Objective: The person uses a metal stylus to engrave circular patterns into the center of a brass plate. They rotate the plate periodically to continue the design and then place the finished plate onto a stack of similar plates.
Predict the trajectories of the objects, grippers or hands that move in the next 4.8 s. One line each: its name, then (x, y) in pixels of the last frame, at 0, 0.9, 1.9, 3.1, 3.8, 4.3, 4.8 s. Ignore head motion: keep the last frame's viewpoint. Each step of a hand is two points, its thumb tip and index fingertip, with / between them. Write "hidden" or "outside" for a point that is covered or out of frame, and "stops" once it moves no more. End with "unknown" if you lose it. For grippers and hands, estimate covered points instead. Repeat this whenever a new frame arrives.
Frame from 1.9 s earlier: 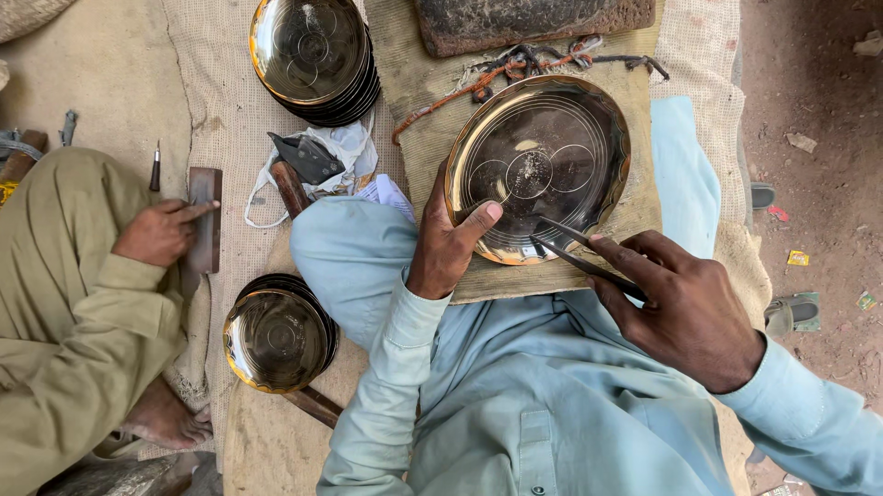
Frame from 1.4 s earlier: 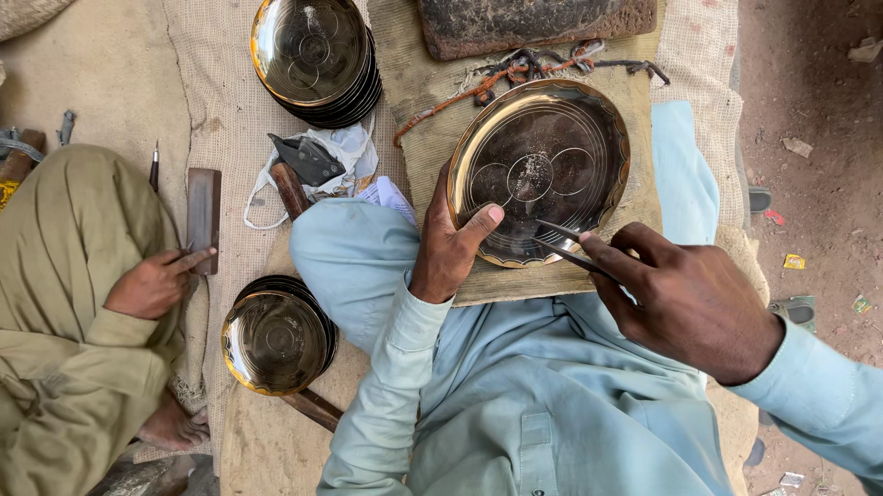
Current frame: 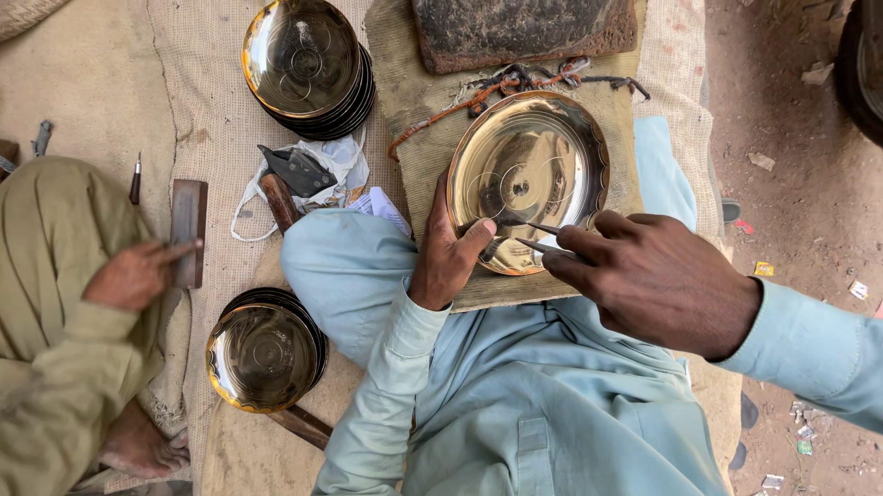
metal divider stylus: (566, 245) (524, 216) (585, 216) (664, 224) (651, 251) (602, 265) (594, 257)
left hand: (490, 224)/(472, 159) (481, 234)/(475, 155) (481, 237)/(476, 151) (464, 135)/(437, 75) (467, 153)/(458, 126) (480, 197)/(459, 138) (480, 195)/(460, 136)
right hand: (602, 282)/(547, 243) (541, 230)/(554, 219) (584, 243)/(577, 210) (660, 249)/(660, 228) (635, 288)/(644, 234) (607, 300)/(599, 248) (603, 293)/(588, 240)

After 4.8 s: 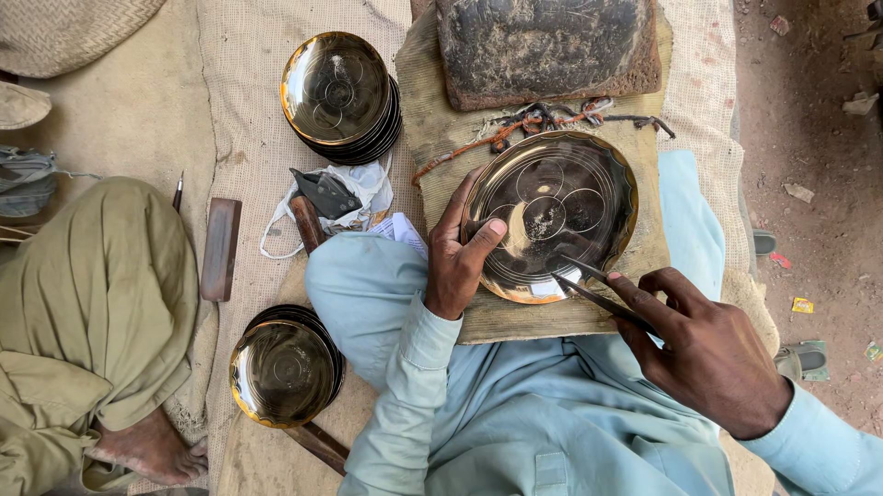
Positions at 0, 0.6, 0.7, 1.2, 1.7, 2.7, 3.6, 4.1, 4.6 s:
metal divider stylus: (611, 292) (586, 275) (585, 265) (603, 264) (602, 264) (557, 250) (592, 264) (619, 247) (616, 269)
left hand: (499, 225)/(482, 168) (502, 227)/(483, 168) (501, 228)/(484, 167) (499, 227)/(480, 168) (500, 228)/(479, 167) (501, 251)/(486, 159) (507, 243)/(489, 153) stops
right hand: (619, 328)/(605, 274) (640, 300)/(592, 260) (652, 283)/(609, 265) (616, 295)/(604, 247) (610, 294)/(604, 244) (606, 278)/(606, 275) (656, 309)/(668, 296) (622, 272)/(619, 231) (596, 257)/(633, 298)

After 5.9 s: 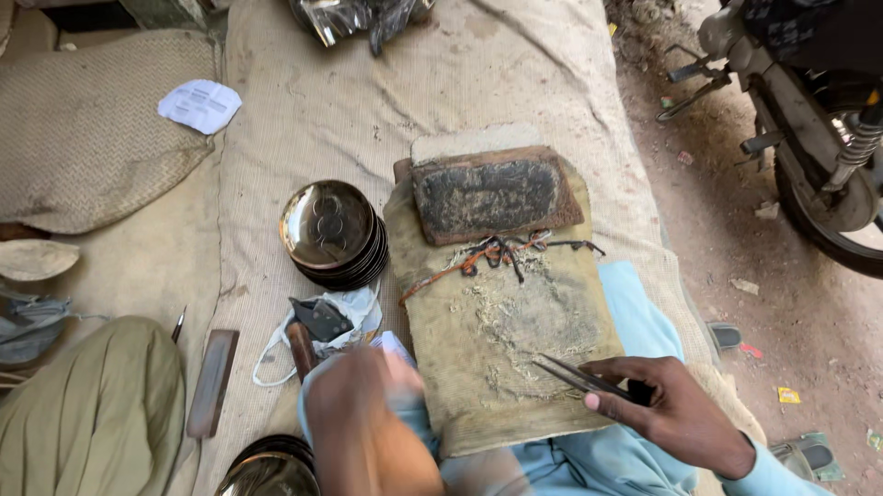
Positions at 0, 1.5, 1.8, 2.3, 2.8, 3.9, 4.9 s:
metal divider stylus: (590, 382) (604, 379) (613, 364) (620, 416) (592, 397) (556, 361) (581, 358)
round brass plate: (266, 478) outside outside (520, 331) (517, 328) stops
left hand: (419, 338)/(395, 239) outside (268, 466)/(249, 446) (487, 349)/(467, 316) (487, 352)/(463, 314) (492, 358)/(464, 313) (495, 354)/(466, 311)
right hand: (582, 397)/(587, 372) (613, 402)/(613, 379) (628, 397)/(620, 362) (620, 442)/(621, 396) (597, 427)/(585, 374) (596, 377)/(565, 349) (588, 384)/(582, 344)

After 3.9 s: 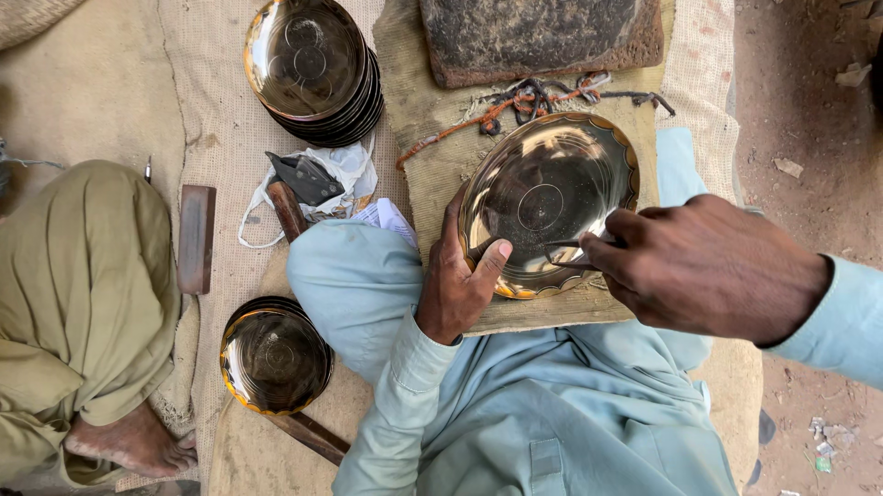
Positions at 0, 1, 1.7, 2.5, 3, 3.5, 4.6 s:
metal divider stylus: (582, 252) (616, 252) (587, 248) (565, 230) (602, 251) (622, 221) (634, 236)
left hand: (504, 243)/(474, 181) (510, 239)/(476, 179) (508, 246)/(481, 174) (513, 247)/(486, 165) (507, 246)/(485, 162) (507, 246)/(483, 165) (492, 156)/(500, 100)
right hand: (630, 277)/(596, 239) (620, 285)/(621, 236) (639, 284)/(590, 253) (582, 243)/(590, 240) (686, 284)/(694, 263) (626, 251)/(622, 212) (646, 264)/(655, 248)

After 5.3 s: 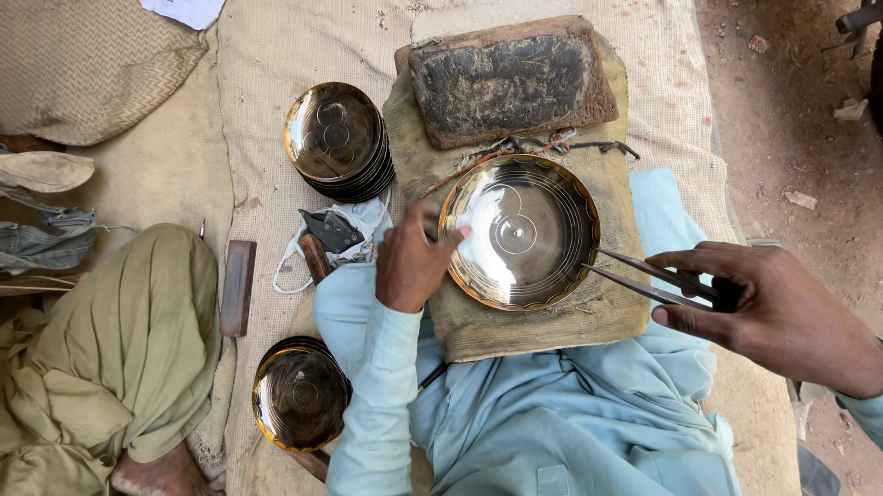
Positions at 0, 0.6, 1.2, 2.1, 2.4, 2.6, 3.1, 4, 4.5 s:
metal divider stylus: (660, 280) (599, 303) (596, 295) (569, 266) (587, 273) (586, 268) (586, 265) (542, 252) (590, 263)
left hand: (469, 224)/(437, 199) (496, 249)/(464, 197) (497, 250)/(465, 201) (496, 248)/(463, 201) (495, 249)/(462, 202) (494, 248)/(463, 201) (496, 248)/(465, 201) (501, 271)/(465, 191) (501, 271)/(467, 189)
right hand: (650, 315)/(655, 270) (605, 331)/(598, 283) (607, 325)/(593, 281) (601, 278)/(587, 260) (595, 292)/(579, 262) (587, 293)/(587, 253) (586, 290)/(584, 248) (562, 270)/(567, 265) (637, 296)/(602, 269)

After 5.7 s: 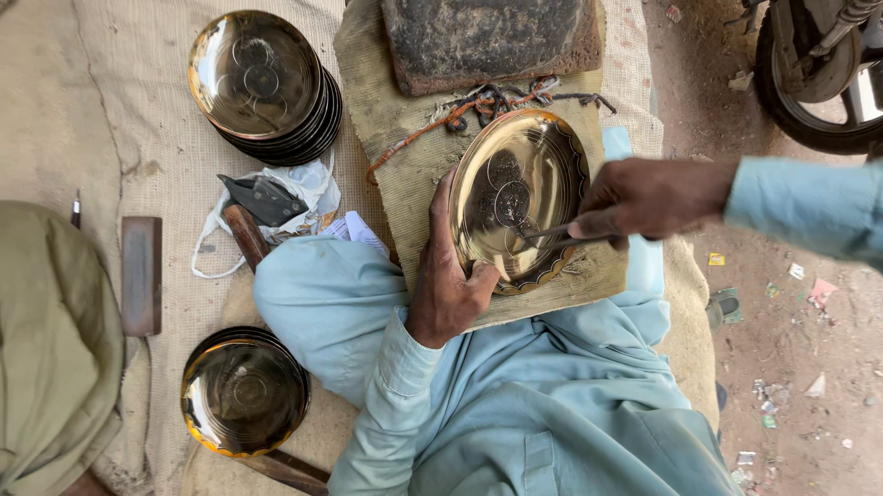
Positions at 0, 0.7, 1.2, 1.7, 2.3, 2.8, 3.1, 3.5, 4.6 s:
metal divider stylus: (568, 237) (617, 225) (589, 281) (577, 278) (569, 273) (542, 246) (568, 255) (566, 251) (517, 233)
round brass plate: (519, 201) (507, 186) (499, 202) (502, 206) (503, 205) (501, 203) (503, 203) stops
left hand: (487, 264)/(450, 169) (495, 279)/(484, 192) (485, 275)/(472, 230) (486, 276)/(472, 236) (486, 273)/(481, 240) (484, 273)/(478, 240) (485, 274)/(483, 240) (483, 274)/(482, 238) (507, 278)/(504, 246)
right hand: (568, 234)/(614, 255) (621, 258)/(614, 219) (592, 310)/(583, 260) (585, 312)/(569, 259) (577, 308)/(562, 257) (575, 260)/(580, 253) (571, 280)/(561, 237) (569, 275)/(563, 234) (558, 258)/(543, 238)

